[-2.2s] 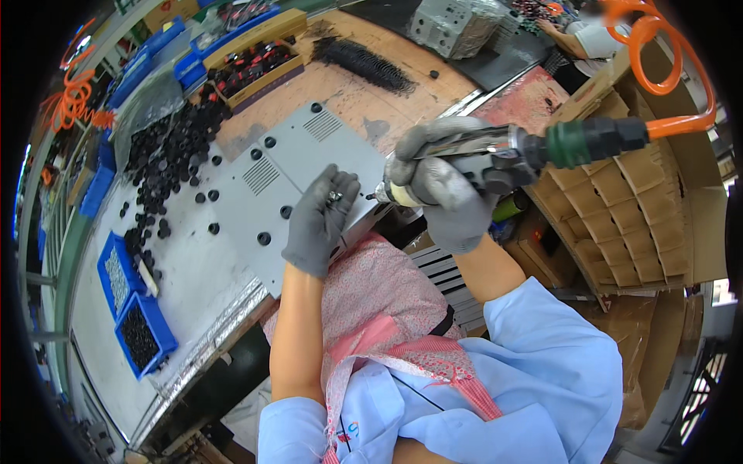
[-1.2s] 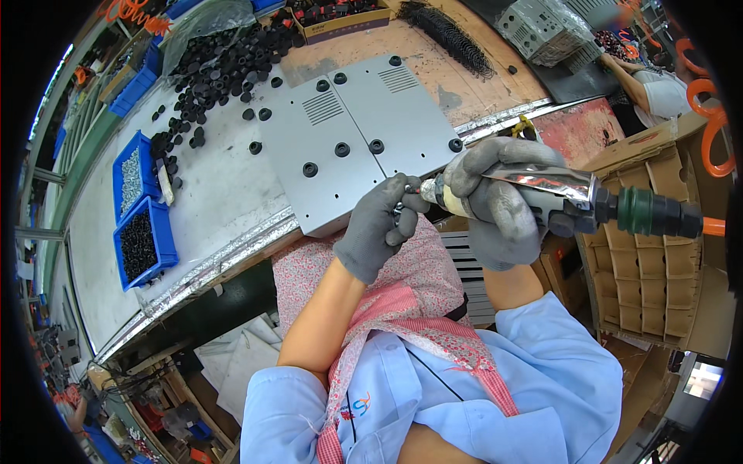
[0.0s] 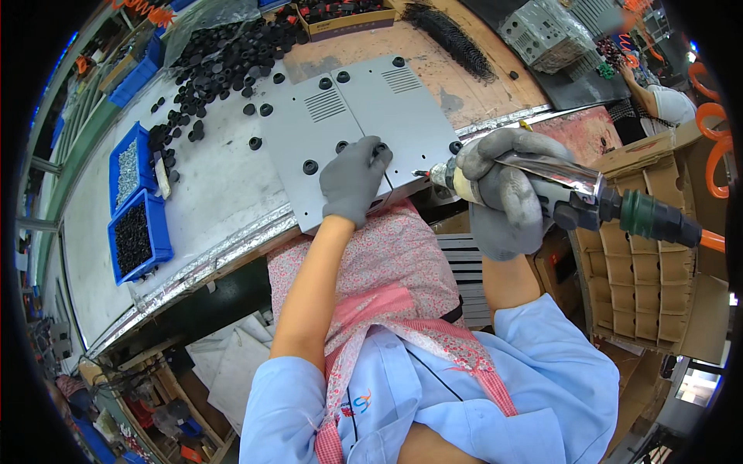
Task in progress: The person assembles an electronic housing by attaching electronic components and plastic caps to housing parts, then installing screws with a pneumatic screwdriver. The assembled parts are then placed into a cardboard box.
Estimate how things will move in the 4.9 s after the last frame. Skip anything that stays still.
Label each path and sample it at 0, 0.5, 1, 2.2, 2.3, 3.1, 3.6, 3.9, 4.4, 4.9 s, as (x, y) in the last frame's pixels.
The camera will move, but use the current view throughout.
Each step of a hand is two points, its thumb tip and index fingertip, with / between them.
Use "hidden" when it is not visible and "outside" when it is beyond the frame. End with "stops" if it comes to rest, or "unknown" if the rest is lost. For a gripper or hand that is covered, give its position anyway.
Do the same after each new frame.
pneumatic screwdriver: (557, 195) (492, 144) (448, 130) (553, 210) (552, 210) (548, 203) (497, 160) (442, 152) (421, 138) (483, 180)
round black plastic cap: (378, 148) (398, 176) hidden (399, 171) stops
round black plastic cap: (341, 146) (341, 146) (341, 146) (341, 146) (341, 146) (345, 147) (381, 186) hidden hidden hidden
left hand: (387, 157)/(377, 144) (403, 183)/(396, 169) (399, 184)/(391, 173) (372, 191)/(394, 189) (372, 192)/(395, 191) (352, 147)/(338, 134) (384, 190)/(378, 174) (382, 197)/(372, 184) (374, 193)/(364, 182) (342, 203)/(358, 191)
right hand: (512, 177)/(518, 140) (432, 142)/(435, 121) (400, 140)/(407, 127) (487, 196)/(493, 150) (484, 197)/(498, 149) (501, 191)/(491, 157) (424, 158)/(420, 127) (376, 166)/(377, 155) (373, 151)/(381, 122) (406, 187)/(397, 169)

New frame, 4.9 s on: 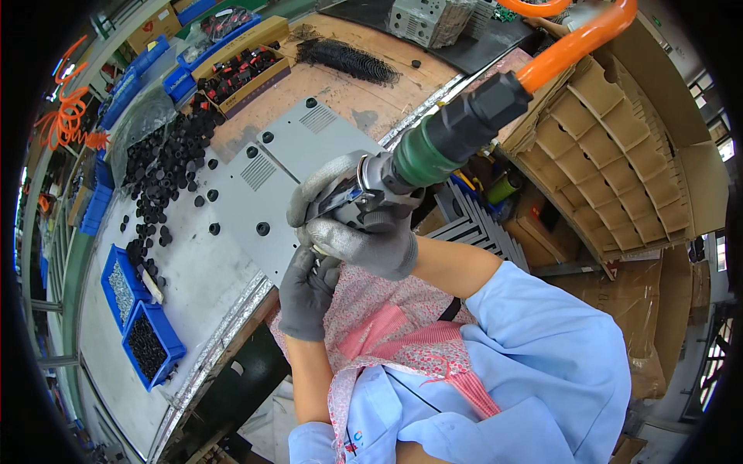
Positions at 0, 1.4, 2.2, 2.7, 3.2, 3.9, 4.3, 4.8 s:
pneumatic screwdriver: (383, 186) (351, 215) (295, 225) (234, 246) (294, 241) (325, 231) (326, 288) (429, 246)
small screws: (316, 268) hidden hidden hidden hidden hidden hidden (355, 265)
left hand: (304, 253)/(315, 236) (276, 230)/(255, 224) (298, 275)/(283, 262) (286, 280)/(275, 276) (300, 272)/(284, 262) (240, 264)/(278, 263) (260, 274)/(302, 267) (343, 240)/(367, 239)
right hand: (320, 225)/(303, 214) (302, 236)/(280, 188) (256, 267)/(248, 261) (225, 276)/(219, 252) (254, 287)/(246, 263) (295, 266)/(285, 246) (352, 314)/(326, 264) (426, 270)/(433, 227)

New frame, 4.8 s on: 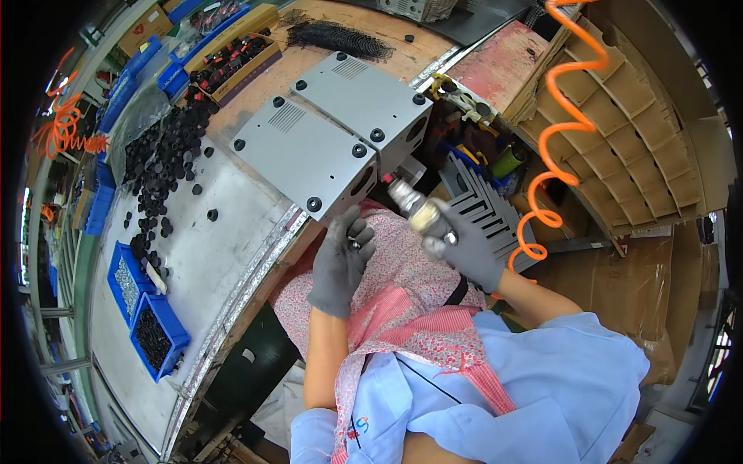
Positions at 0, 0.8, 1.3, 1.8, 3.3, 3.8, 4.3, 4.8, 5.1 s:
pneumatic screwdriver: (430, 220) (443, 169) (424, 206) (422, 203) (412, 252) (423, 223) (433, 193) (438, 185) (436, 185)
small screws: (353, 242) hidden hidden hidden (344, 225) (355, 236) hidden hidden hidden
left hand: (339, 217)/(365, 215) (333, 231)/(351, 225) (340, 230)/(350, 224) (323, 223)/(339, 226) (325, 215)/(333, 211) (343, 217)/(360, 212) (353, 237)/(360, 226) (361, 224)/(369, 217) (354, 228)/(367, 221)
right hand: (427, 245)/(433, 201) (434, 182)/(449, 157) (421, 223)/(431, 189) (416, 221)/(425, 184) (411, 276)/(406, 230) (422, 243)/(424, 210) (429, 209)/(437, 180) (432, 207)/(442, 165) (430, 206)/(441, 163)

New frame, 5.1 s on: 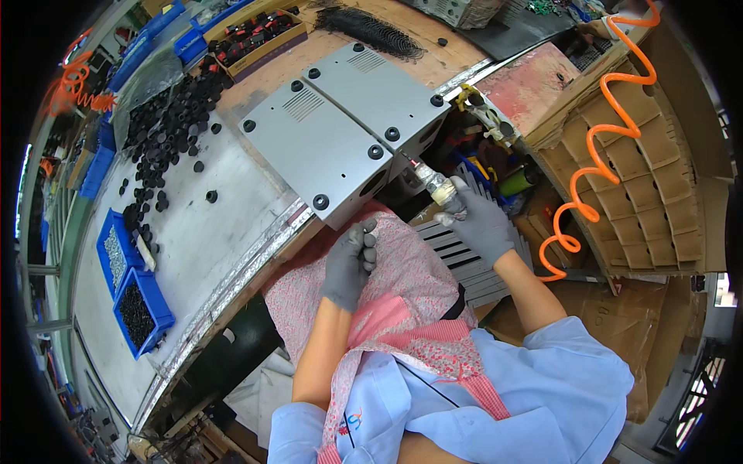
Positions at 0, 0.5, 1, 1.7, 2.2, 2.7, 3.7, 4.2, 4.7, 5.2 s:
pneumatic screwdriver: (448, 197) (400, 276) (398, 290) (369, 269) (359, 263) (367, 273) (487, 68) (537, 80) stops
gray L-shaped metal housing: (317, 148) (317, 148) (317, 148) (317, 148) (317, 148) (317, 148) (317, 148) (324, 145) (248, 165) (246, 154)
gray L-shaped metal housing: (375, 93) (375, 93) (375, 93) (375, 93) (375, 93) (375, 93) (375, 93) (388, 95) (398, 97) (329, 95)
round black plastic cap: (391, 133) (391, 133) (391, 133) (391, 133) (391, 133) (391, 133) (391, 133) (391, 133) (373, 120) hidden
left hand: (358, 228)/(371, 223) (335, 215)/(353, 220) (340, 218)/(358, 223) (317, 216)/(350, 213) (319, 212)/(353, 213) (323, 211)/(346, 211) (327, 227)/(337, 220) (339, 213)/(354, 204) (226, 233)/(223, 205) (260, 174)/(253, 139)
right hand: (439, 218)/(456, 176) (411, 288)/(415, 239) (418, 282)/(409, 264) (392, 282)/(399, 243) (384, 283)/(394, 241) (393, 277)/(402, 238) (469, 90)/(470, 85) (418, 136)/(420, 139) (410, 99)/(407, 105) (352, 157)/(352, 146)

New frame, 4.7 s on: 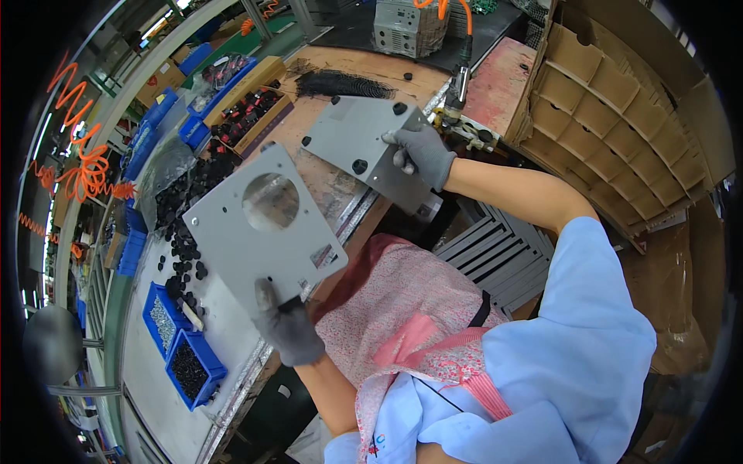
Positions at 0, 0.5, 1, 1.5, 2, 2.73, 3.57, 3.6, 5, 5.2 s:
gray L-shaped metal housing: (265, 226) (260, 218) (268, 218) (265, 220) (267, 225) (266, 221) (263, 225) (281, 209) (263, 214) (264, 212)
gray L-shaped metal housing: (369, 142) (313, 157) (325, 158) stops
cardboard divider grid: (627, 87) (627, 87) (627, 87) (623, 77) (611, 76) (637, 39) hidden hidden hidden hidden
black cooling fan with red wire: hidden hidden hidden hidden hidden hidden (703, 137) (703, 137) (649, 81) (650, 37)
black cooling fan with red wire: hidden hidden hidden hidden hidden hidden (701, 130) (701, 130) (649, 82) (651, 44)
left hand: (258, 283)/(252, 262) (277, 232)/(264, 206) (272, 221)/(256, 197) (271, 219)/(252, 196) (273, 219)/(252, 197) (276, 216)/(256, 197) (280, 205)/(263, 181) (285, 200)/(268, 177) (274, 225)/(256, 200) (274, 227)/(256, 201)
right hand: (384, 139)/(384, 144) (353, 202)/(351, 193) (595, 9)/(594, 7) (649, 79)/(656, 73) (561, 43)/(566, 40) (629, 72)/(629, 67) unknown

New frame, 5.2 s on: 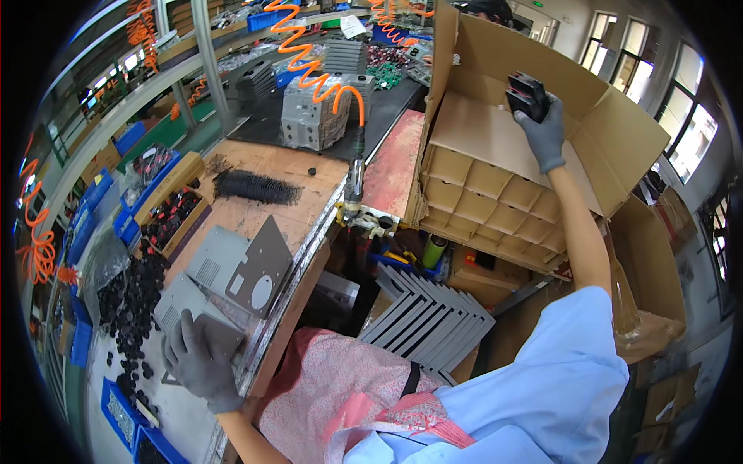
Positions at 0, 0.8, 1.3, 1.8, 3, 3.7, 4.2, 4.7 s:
gray L-shaped metal housing: (195, 319) (194, 336) stops
black cooling fan with red wire: (529, 90) (273, 320) (234, 242) (246, 244) hidden (261, 290) stops
black cooling fan with red wire: (524, 104) (292, 332) (289, 327) (282, 332) (168, 332) (215, 357) (210, 365) (210, 365)
flat cardboard sheet: (499, 139) (499, 139) (499, 139) (499, 139) (499, 139) (499, 139) (499, 139) (521, 132)
left hand: (205, 335)/(186, 313) (308, 347)/(277, 312) (293, 336)/(272, 314) (290, 339)/(280, 325) (199, 387)/(178, 364) (211, 402)/(207, 392) (269, 365)/(269, 356) (305, 350)/(312, 358)
right hand: (519, 110)/(538, 95) (303, 330)/(276, 296) (278, 214)/(252, 212) (262, 224)/(248, 217) (191, 323)/(169, 336) (207, 332)/(206, 334) (362, 206)/(343, 189) (551, 150)/(549, 141)

